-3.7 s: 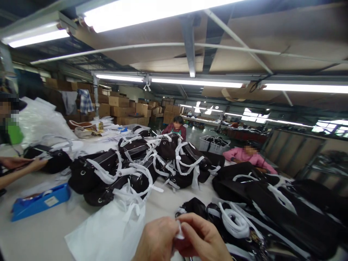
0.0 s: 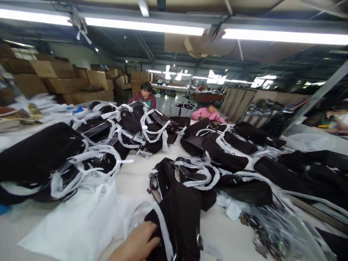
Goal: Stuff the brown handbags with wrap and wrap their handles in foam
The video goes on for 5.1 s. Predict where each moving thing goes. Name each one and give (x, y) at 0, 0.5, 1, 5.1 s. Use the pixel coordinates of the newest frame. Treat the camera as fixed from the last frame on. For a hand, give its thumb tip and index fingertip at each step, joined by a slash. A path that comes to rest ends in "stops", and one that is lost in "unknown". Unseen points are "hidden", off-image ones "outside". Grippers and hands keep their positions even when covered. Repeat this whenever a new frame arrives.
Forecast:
dark brown handbag with beige-lined strap: (177, 226) (175, 236) (182, 239) hidden
left hand: (158, 236)/(162, 231) (157, 249)/(160, 245) outside/(153, 216) unknown

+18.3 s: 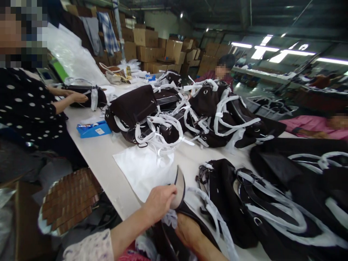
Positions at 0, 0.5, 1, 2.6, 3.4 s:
dark brown handbag with beige-lined strap: (190, 231) (191, 241) (188, 240) (197, 248) (196, 247)
clear bubble wrap sheet: hidden hidden (192, 246) (204, 260) (208, 253)
left hand: (172, 196)/(176, 195) (170, 226)/(181, 209) (166, 210)/(167, 215) (183, 238)/(195, 247) (171, 225)/(182, 220)

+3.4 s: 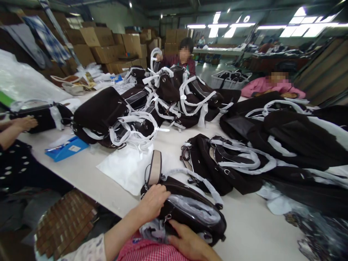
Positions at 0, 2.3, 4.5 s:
dark brown handbag with beige-lined strap: (184, 212) (181, 210) (170, 209)
clear bubble wrap sheet: (193, 212) (178, 204) hidden
left hand: (160, 204)/(169, 196) (150, 213)/(153, 212) (136, 176)/(144, 174)
right hand: (170, 243)/(164, 225) (175, 217)/(171, 213) (163, 219)/(160, 213)

